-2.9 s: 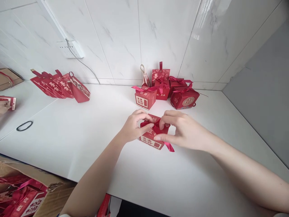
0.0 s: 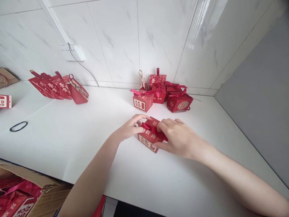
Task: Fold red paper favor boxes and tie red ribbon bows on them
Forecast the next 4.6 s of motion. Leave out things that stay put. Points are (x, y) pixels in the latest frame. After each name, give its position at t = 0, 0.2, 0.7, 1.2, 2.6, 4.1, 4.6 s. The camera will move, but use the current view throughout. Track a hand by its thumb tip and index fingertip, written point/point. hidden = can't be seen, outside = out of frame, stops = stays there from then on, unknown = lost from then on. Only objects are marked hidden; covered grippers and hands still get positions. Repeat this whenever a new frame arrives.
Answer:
red paper favor box: (151, 135) (153, 125) (151, 132) (151, 131) (151, 131) (151, 129) (157, 126)
red satin ribbon: (153, 129) (154, 118) (152, 124) (153, 120) (152, 123) (150, 121) (156, 118)
left hand: (144, 130)/(152, 119) (145, 127)/(152, 118) (149, 128)/(153, 122) (152, 125)/(149, 124) (150, 123)/(146, 124) (118, 100)/(119, 103) (107, 100)/(100, 95)
right hand: (155, 142)/(159, 135) (161, 130)/(162, 124) (160, 123)/(157, 124) (160, 117)/(160, 119) (159, 119)/(161, 121) (198, 101)/(195, 101) (206, 105)/(194, 104)

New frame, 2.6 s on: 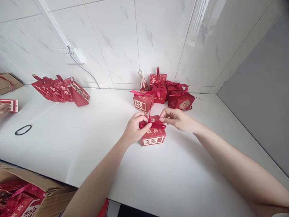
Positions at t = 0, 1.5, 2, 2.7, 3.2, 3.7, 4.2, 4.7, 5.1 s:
red paper favor box: (153, 132) (152, 130) (158, 127) (158, 132) (165, 139) (163, 138) (157, 132) (157, 132) (155, 131)
red satin ribbon: (153, 124) (151, 122) (157, 119) (158, 126) (163, 135) (162, 132) (157, 126) (157, 124) (157, 123)
left hand: (151, 124)/(148, 126) (117, 102)/(119, 105) (107, 103)/(100, 97) (146, 117)/(142, 127) (157, 140)/(151, 149) (155, 130)/(152, 139) (146, 126)/(141, 133) (143, 121)/(138, 129) (139, 119)/(140, 124)
right hand: (160, 120)/(163, 122) (200, 101)/(197, 101) (208, 104)/(196, 103) (163, 116)/(167, 119) (169, 128)/(182, 128) (169, 128)/(174, 132) (166, 123)/(173, 127) (170, 122)/(175, 127) (170, 121)/(172, 125)

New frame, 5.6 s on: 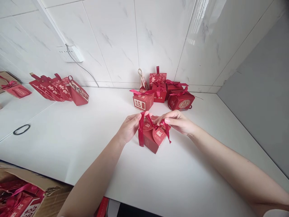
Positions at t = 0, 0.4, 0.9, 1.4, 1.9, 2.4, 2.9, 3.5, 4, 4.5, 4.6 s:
left hand: (140, 114)/(147, 114) (144, 118)/(151, 118) (146, 121)/(146, 127) (150, 123)/(154, 121) (150, 123)/(153, 122) (154, 125)/(155, 119) (156, 132)/(156, 114) (115, 108)/(126, 110) (136, 115)/(133, 115) (148, 133)/(139, 130) (147, 134)/(137, 135)
right hand: (164, 121)/(160, 124) (162, 119)/(158, 122) (162, 119)/(161, 125) (160, 121)/(159, 125) (160, 130)/(159, 132) (160, 126)/(157, 127) (162, 124)/(162, 126) (171, 130)/(171, 133) (163, 133)/(167, 134) stops

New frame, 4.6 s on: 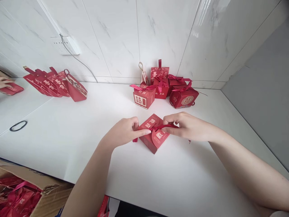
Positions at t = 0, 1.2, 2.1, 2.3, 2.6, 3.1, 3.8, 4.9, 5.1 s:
red paper favor box: (154, 134) (159, 135) (158, 135) (159, 135) (159, 134) (158, 134) (158, 133) (159, 129) (159, 129)
left hand: (149, 132)/(138, 132) (147, 129)/(144, 137) (151, 128)/(156, 131) (154, 126)/(160, 128) (156, 124)/(156, 126) (158, 127)/(156, 128) (148, 120)/(145, 132) (149, 124)/(144, 130) (147, 127)/(143, 133)
right hand: (165, 130)/(168, 134) (163, 124)/(169, 131) (162, 125)/(170, 129) (162, 124)/(170, 128) (162, 125)/(167, 129) (161, 121)/(163, 123) (164, 127)/(170, 128) (163, 118)/(171, 122) (164, 118)/(173, 122)

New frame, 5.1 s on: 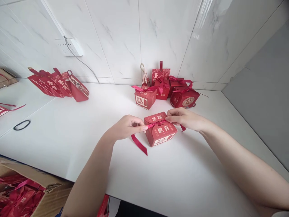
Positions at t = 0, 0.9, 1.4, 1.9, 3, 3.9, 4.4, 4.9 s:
red paper favor box: (160, 130) (159, 134) (158, 133) (159, 133) (156, 131) (153, 132) stops
left hand: (148, 127)/(144, 133) (157, 125)/(158, 125) (145, 114)/(148, 127) (152, 132)/(149, 136) (155, 127)/(154, 129) (154, 123)/(155, 128) (155, 124)/(153, 120) (156, 128)/(153, 120)
right hand: (165, 119)/(174, 122) (163, 121)/(173, 123) (162, 121)/(172, 123) (163, 122)/(173, 124) (164, 120)/(174, 126) (164, 123)/(160, 124) (160, 123)/(154, 123) (156, 126)/(159, 119)

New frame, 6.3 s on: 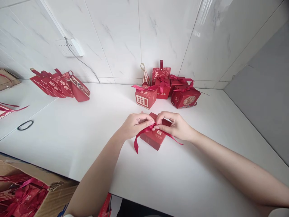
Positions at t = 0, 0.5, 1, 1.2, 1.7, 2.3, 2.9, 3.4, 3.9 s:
red satin ribbon: (153, 127) (151, 128) (154, 128) (158, 129) (160, 131) (160, 132) (157, 129) (155, 130) (154, 129)
left hand: (154, 121)/(156, 127) (154, 124)/(155, 127) (151, 130)/(156, 126) (148, 128)/(155, 127) (152, 126)/(159, 127) (152, 126)/(153, 131) (150, 128)/(149, 133) (143, 131)/(144, 134) (143, 129)/(137, 132)
right hand: (157, 127)/(158, 126) (159, 130)/(156, 133) (160, 129)/(158, 128) (161, 126)/(160, 125) (159, 124)/(157, 127) (158, 127)/(156, 127) (159, 127)/(159, 128) (164, 126)/(165, 126) (161, 122)/(161, 122)

